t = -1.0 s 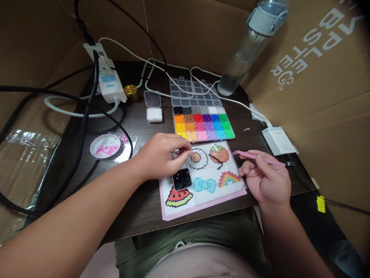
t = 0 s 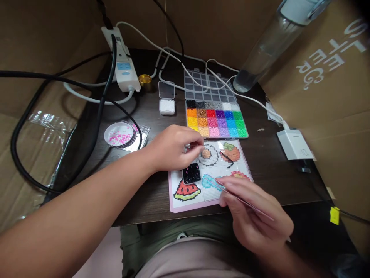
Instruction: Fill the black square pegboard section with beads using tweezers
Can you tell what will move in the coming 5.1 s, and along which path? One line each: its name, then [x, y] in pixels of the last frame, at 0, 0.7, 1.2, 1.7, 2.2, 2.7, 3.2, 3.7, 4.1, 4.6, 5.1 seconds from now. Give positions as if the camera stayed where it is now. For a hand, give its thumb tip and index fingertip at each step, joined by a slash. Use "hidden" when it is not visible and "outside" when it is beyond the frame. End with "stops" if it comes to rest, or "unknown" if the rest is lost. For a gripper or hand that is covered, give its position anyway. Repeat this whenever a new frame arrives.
pink tweezers: [245, 202] [229, 194] [226, 196] [228, 194] [225, 194] [227, 194] [225, 194] [221, 192] [221, 192] [225, 193] [231, 198]
right hand: [227, 198]/[228, 186] [220, 196]/[217, 187] [218, 196]/[212, 188] [219, 193]/[216, 185] [216, 194]/[211, 188] [218, 193]/[213, 187] [215, 194]/[211, 186] [213, 190]/[207, 184] [213, 192]/[207, 187] [216, 193]/[211, 186] [220, 197]/[218, 190]

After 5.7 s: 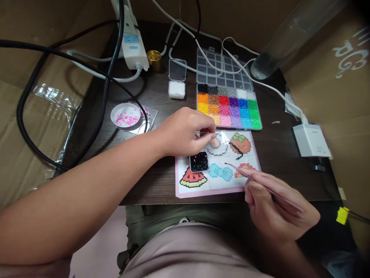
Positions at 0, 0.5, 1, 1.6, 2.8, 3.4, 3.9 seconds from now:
pink tweezers: [265, 186] [276, 177] [271, 175] [269, 174] [237, 184] [235, 182] [273, 177]
right hand: [249, 183]/[253, 176] [263, 171]/[259, 164] [259, 171]/[259, 163] [257, 171]/[257, 164] [226, 182]/[223, 177] [224, 181]/[220, 177] [256, 174]/[257, 167]

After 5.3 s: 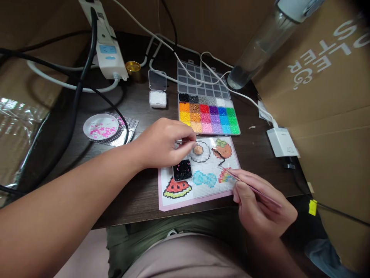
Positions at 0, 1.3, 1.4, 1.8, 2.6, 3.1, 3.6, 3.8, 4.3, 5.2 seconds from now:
pink tweezers: [250, 186] [216, 191] [215, 191] [216, 189] [215, 190] [213, 188] [217, 189] [218, 189] [217, 190] [223, 192]
right hand: [235, 183]/[236, 177] [206, 188]/[199, 186] [206, 188]/[200, 186] [206, 188]/[201, 184] [205, 187]/[199, 184] [203, 186]/[198, 182] [207, 187]/[201, 184] [208, 188]/[203, 184] [207, 189]/[202, 184] [212, 191]/[208, 185]

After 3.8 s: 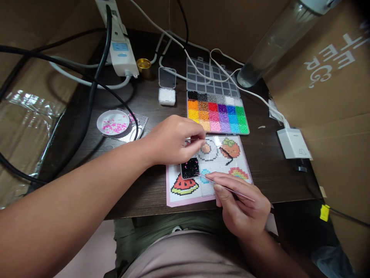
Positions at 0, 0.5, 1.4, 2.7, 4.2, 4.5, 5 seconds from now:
pink tweezers: [227, 187] [226, 188] [232, 190] [256, 177] stops
right hand: [216, 186]/[212, 181] [215, 187]/[211, 182] [220, 189]/[218, 183] [245, 176]/[243, 168] [246, 175]/[244, 167] [247, 176]/[246, 168] [244, 175]/[242, 167]

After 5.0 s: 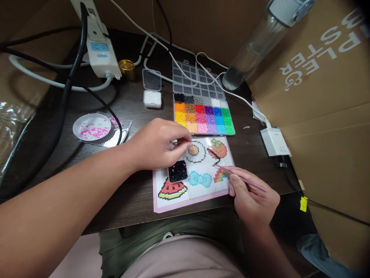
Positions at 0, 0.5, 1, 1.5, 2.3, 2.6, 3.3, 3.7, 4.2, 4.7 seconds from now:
pink tweezers: [242, 178] [260, 184] [215, 197] [210, 193] [208, 192] [226, 192] [243, 177] [244, 177] [247, 176] [247, 175]
right hand: [231, 176]/[229, 168] [249, 182]/[250, 174] [204, 196]/[200, 185] [200, 193]/[194, 187] [199, 191]/[192, 187] [213, 189]/[212, 182] [232, 174]/[228, 167] [234, 175]/[232, 167] [238, 173]/[235, 167] [239, 173]/[237, 167]

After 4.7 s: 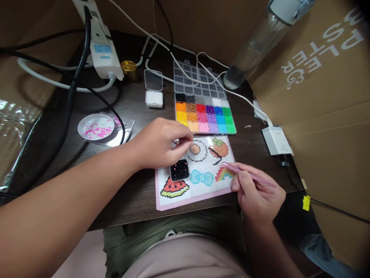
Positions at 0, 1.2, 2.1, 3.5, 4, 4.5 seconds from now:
pink tweezers: [249, 174] [212, 185] [236, 184] [241, 173] stops
right hand: [241, 171]/[238, 165] [202, 186]/[195, 180] [224, 181]/[224, 174] [231, 170]/[225, 164] stops

